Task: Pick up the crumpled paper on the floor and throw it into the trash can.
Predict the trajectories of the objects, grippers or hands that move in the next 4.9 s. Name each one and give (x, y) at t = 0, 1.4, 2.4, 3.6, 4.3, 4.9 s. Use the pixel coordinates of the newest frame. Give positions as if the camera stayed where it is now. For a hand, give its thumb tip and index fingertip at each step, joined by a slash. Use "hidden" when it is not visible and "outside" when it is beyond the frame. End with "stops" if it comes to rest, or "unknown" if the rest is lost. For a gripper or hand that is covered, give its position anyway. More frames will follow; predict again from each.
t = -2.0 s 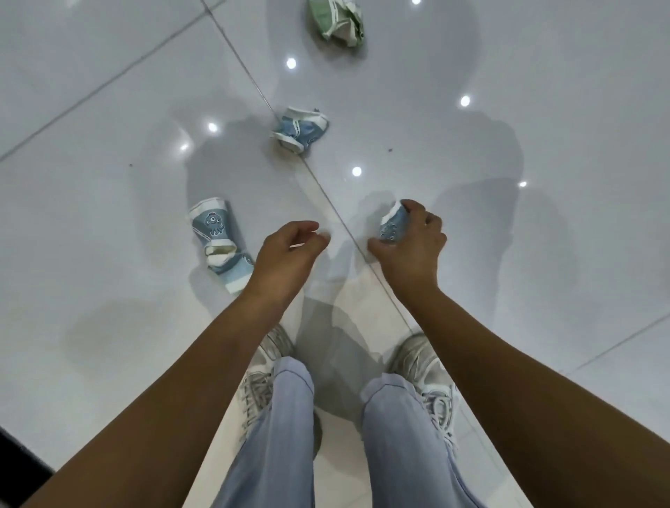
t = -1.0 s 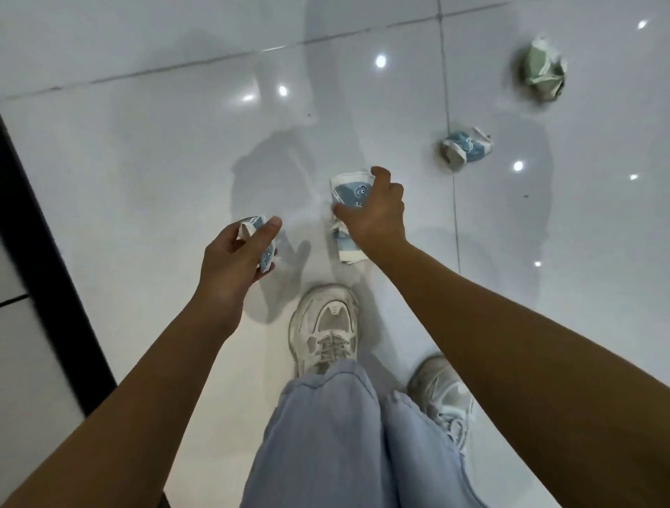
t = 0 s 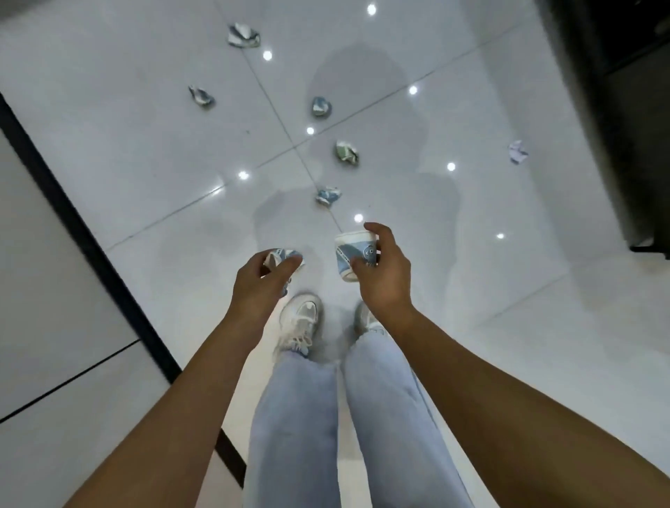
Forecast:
crumpled blue and white paper cup: (283, 262) outside outside outside hidden hidden
flattened blue and white paper cup: (356, 253) outside outside hidden hidden hidden
left hand: (298, 255)/(292, 253) outside outside outside outside outside
right hand: (355, 258)/(364, 226) outside outside outside outside outside

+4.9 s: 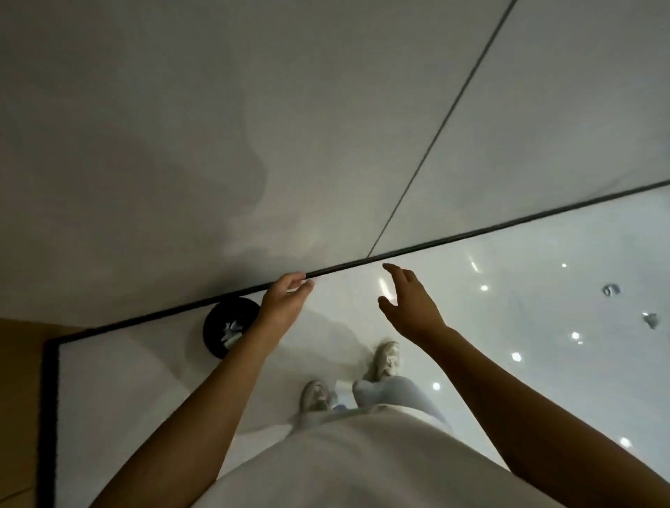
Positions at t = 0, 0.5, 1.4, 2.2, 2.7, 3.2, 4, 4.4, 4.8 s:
crushed blue and white paper cup: (610, 290) (610, 290) (610, 290) (610, 290) (610, 290) (612, 292) (651, 275) (641, 280) (669, 279)
crumpled blue and white paper cup: (651, 319) (651, 319) (651, 319) (651, 319) (651, 319) (651, 319) (651, 319) (654, 320) (668, 314)
left hand: (311, 282)/(307, 278) (544, 308)/(535, 302) outside outside outside (629, 266)/(630, 266) (660, 278)/(662, 278) (649, 283)/(652, 283) outside
right hand: (381, 295)/(386, 261) (608, 365)/(628, 346) outside outside outside (613, 286)/(625, 292) (658, 274)/(668, 281) (650, 319)/(659, 319) (669, 311)/outside

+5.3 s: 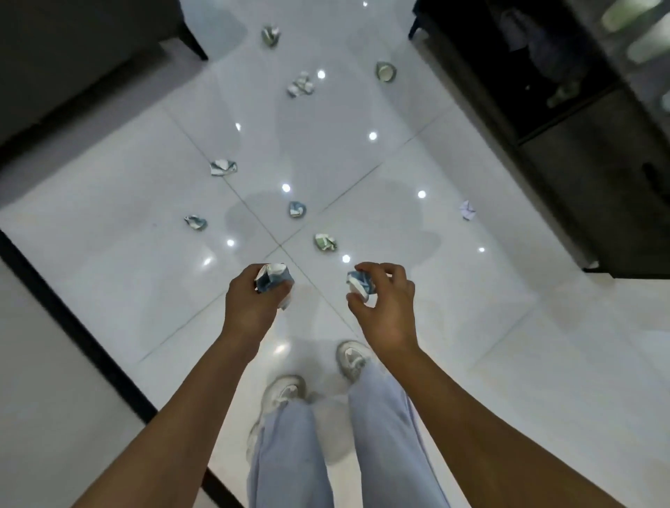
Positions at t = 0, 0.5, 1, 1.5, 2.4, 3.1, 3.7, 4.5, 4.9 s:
crushed blue and white paper cup: (273, 281) (419, 405) outside outside outside outside hidden hidden hidden
crumpled blue and white paper cup: (361, 284) outside outside outside outside outside hidden hidden hidden
left hand: (288, 281)/(284, 272) (448, 432)/(451, 416) outside outside outside outside outside outside outside
right hand: (352, 291)/(355, 266) outside outside outside outside outside outside outside outside

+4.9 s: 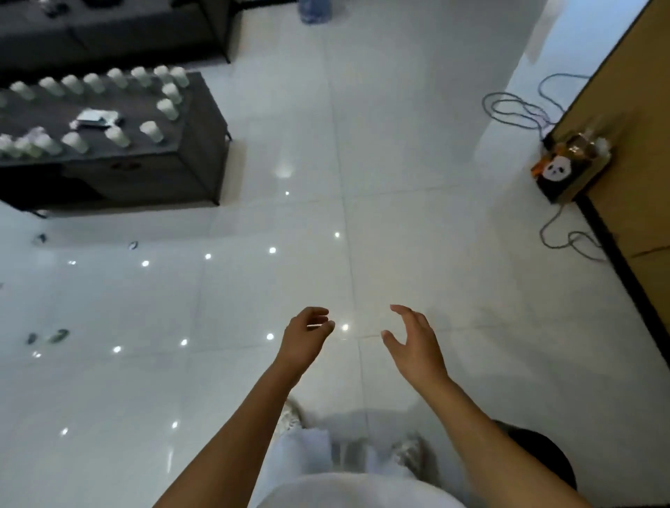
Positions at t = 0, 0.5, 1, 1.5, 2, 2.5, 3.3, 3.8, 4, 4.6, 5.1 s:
crumpled pale purple paper: (133, 245) (133, 245) (133, 245) (133, 245) (133, 245) (133, 245) (130, 247) (87, 263) (45, 285) outside (9, 357)
left hand: (332, 322)/(330, 313) (72, 334)/(73, 328) (8, 284)/(10, 283) outside outside outside (59, 290)/(59, 286) (57, 283)/(57, 282) (37, 282)/(41, 285) outside (11, 352)/(13, 355)
right hand: (384, 328)/(390, 304) (130, 294)/(132, 272) (59, 236)/(60, 223) outside outside (5, 208)/(10, 201) (123, 252)/(122, 244) (83, 268)/(76, 263) (46, 290)/(30, 285) (19, 326)/(0, 327) (31, 335)/(26, 343)

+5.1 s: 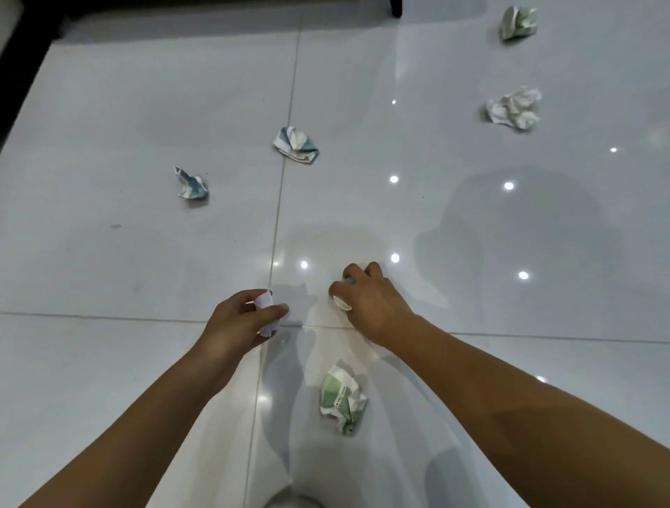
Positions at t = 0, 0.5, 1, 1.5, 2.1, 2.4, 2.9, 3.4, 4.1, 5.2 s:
crumpled pale purple paper: (266, 312) outside hidden hidden hidden hidden hidden hidden hidden hidden
balled-up blue and white paper cup: (343, 297) outside hidden hidden hidden hidden hidden hidden hidden hidden
left hand: (286, 308)/(271, 324) outside unknown
right hand: (356, 300)/(334, 288) outside unknown

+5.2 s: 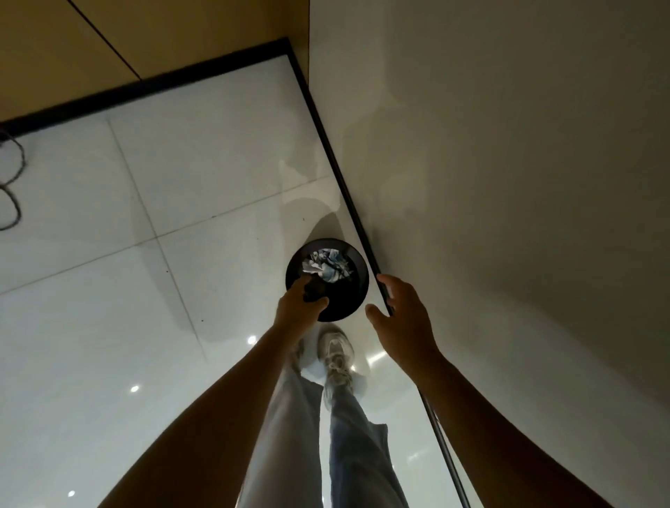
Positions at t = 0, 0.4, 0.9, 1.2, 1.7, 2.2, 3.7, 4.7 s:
left hand: (326, 298)/(308, 276) (268, 333)/(249, 308) outside outside outside outside outside outside
right hand: (368, 300)/(378, 270) (354, 304)/(360, 262) outside outside outside outside outside outside

